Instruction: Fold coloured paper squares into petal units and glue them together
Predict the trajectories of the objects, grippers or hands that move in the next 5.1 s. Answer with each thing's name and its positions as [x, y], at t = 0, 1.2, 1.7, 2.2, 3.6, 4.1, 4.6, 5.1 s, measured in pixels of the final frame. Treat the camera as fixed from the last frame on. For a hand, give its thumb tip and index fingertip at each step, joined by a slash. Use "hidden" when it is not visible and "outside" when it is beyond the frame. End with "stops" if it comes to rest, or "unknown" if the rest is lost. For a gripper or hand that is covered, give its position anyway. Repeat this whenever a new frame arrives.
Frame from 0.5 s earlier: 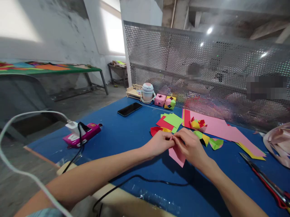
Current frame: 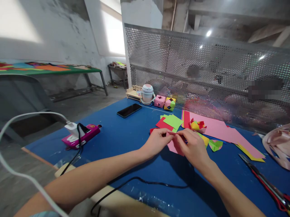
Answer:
pink folded paper petal: [175, 145] [174, 147] [174, 143] [173, 134] [170, 139] [172, 141] [172, 142] [173, 146]
left hand: [174, 137]/[177, 139] [173, 144]/[172, 141] [173, 141]/[172, 140] [172, 135]/[168, 133] [173, 135]/[167, 139] [172, 137]/[168, 140] [176, 134]/[172, 141] [176, 139]/[173, 145]
right hand: [176, 136]/[175, 136] [174, 138]/[172, 140] [176, 136]/[173, 136] [176, 135]/[180, 122] [176, 137]/[175, 140] [178, 134]/[175, 136] [177, 134]/[175, 136] [175, 136]/[173, 138]

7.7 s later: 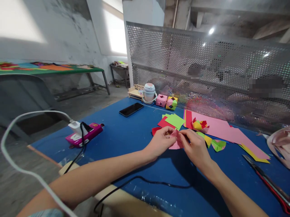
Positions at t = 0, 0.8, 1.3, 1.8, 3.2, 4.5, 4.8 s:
pink folded paper petal: [176, 141] [175, 138] [174, 140] hidden [183, 143] [175, 150] [175, 154]
left hand: [178, 137]/[176, 135] [175, 129]/[176, 132] [173, 136]/[176, 135] [175, 124]/[177, 125] [182, 138]/[180, 138] [160, 131]/[164, 126] [152, 126]/[156, 127]
right hand: [180, 134]/[177, 136] [180, 134]/[179, 137] [179, 136]/[177, 140] [147, 129]/[125, 117] [188, 137]/[185, 141] [184, 154]/[178, 155] [163, 133]/[163, 129]

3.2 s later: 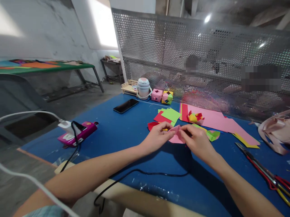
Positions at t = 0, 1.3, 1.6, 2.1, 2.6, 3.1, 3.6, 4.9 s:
pink folded paper petal: [176, 135] [169, 142] [170, 145] stops
yellow folded paper petal: [165, 130] [165, 130] [163, 128] [159, 127] [165, 129] [167, 132] [166, 135] [157, 139]
red folded paper petal: [152, 126] [155, 128] [151, 124] [148, 118] stops
left hand: [177, 131]/[174, 131] [156, 125]/[159, 120] [148, 121]/[152, 122] [145, 118]/[147, 116] [167, 127]/[166, 131] [169, 130]/[166, 134] [169, 130]/[170, 133] [161, 135]/[159, 136]
right hand: [182, 129]/[180, 133] [179, 146]/[174, 147] [159, 127]/[159, 123] [163, 125]/[161, 125] [165, 126]/[166, 126] [173, 129]/[172, 134] [171, 133]/[171, 139] [171, 174]/[170, 176]

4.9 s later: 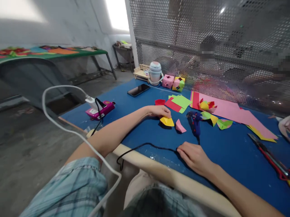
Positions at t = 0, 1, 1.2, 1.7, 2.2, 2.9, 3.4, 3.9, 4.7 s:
pink folded paper petal: [180, 127] [180, 127] [180, 127] [180, 127] [177, 124] [174, 127] [171, 134] [184, 121] [180, 119]
yellow folded paper petal: [167, 121] [166, 118] [166, 119] [166, 119] [172, 113] [170, 112] [174, 116] [176, 122] [177, 115]
left hand: [171, 119]/[169, 119] [171, 116]/[169, 117] [170, 116]/[168, 117] [171, 116]/[168, 117] [175, 109]/[172, 110] [171, 109]/[169, 107] [174, 114]/[175, 115] [184, 116]/[187, 121] [177, 118]/[183, 116]
right hand: [179, 152]/[177, 154] [177, 154]/[176, 155] [177, 153]/[175, 154] [178, 153]/[175, 154] [177, 128]/[177, 130] [177, 127]/[175, 122] [173, 130]/[169, 126] [185, 117]/[184, 118] [184, 118]/[182, 117]

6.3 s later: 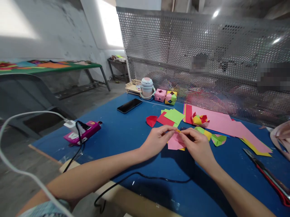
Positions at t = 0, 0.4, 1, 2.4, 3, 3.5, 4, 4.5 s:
left hand: [174, 131]/[178, 131] [174, 132]/[176, 134] [175, 136]/[171, 135] [173, 139]/[176, 139] [173, 138]/[177, 136] [175, 138]/[179, 140] [172, 140]/[176, 140] [173, 140]/[177, 138]
right hand: [181, 134]/[178, 137] [181, 134]/[178, 137] [179, 137]/[177, 135] [180, 137]/[180, 143] [179, 138]/[179, 144] [183, 137]/[181, 143] [181, 138]/[181, 146] [179, 138]/[179, 144]

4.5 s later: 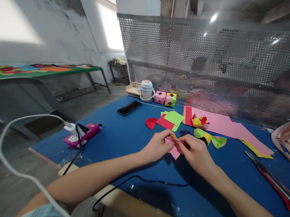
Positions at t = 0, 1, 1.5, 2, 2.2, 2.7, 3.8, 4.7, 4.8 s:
pink folded paper petal: [174, 149] [176, 150] [175, 153] [175, 153] [173, 151] [173, 149] hidden [179, 157] [178, 157]
yellow folded paper petal: [174, 138] [176, 141] [176, 145] [176, 143] [173, 142] [174, 140] hidden [173, 155] [173, 155]
left hand: [172, 142]/[176, 141] [176, 143]/[177, 145] [177, 146]/[177, 148] [173, 147]/[175, 148] [172, 146]/[171, 146] [174, 143]/[178, 143] unknown
right hand: [178, 140]/[178, 147] [181, 141]/[180, 144] [179, 144]/[178, 149] [178, 143]/[176, 149] [176, 145]/[174, 145] [179, 142]/[177, 147] [187, 146]/[190, 148] [183, 156]/[186, 167] [184, 155]/[185, 161]

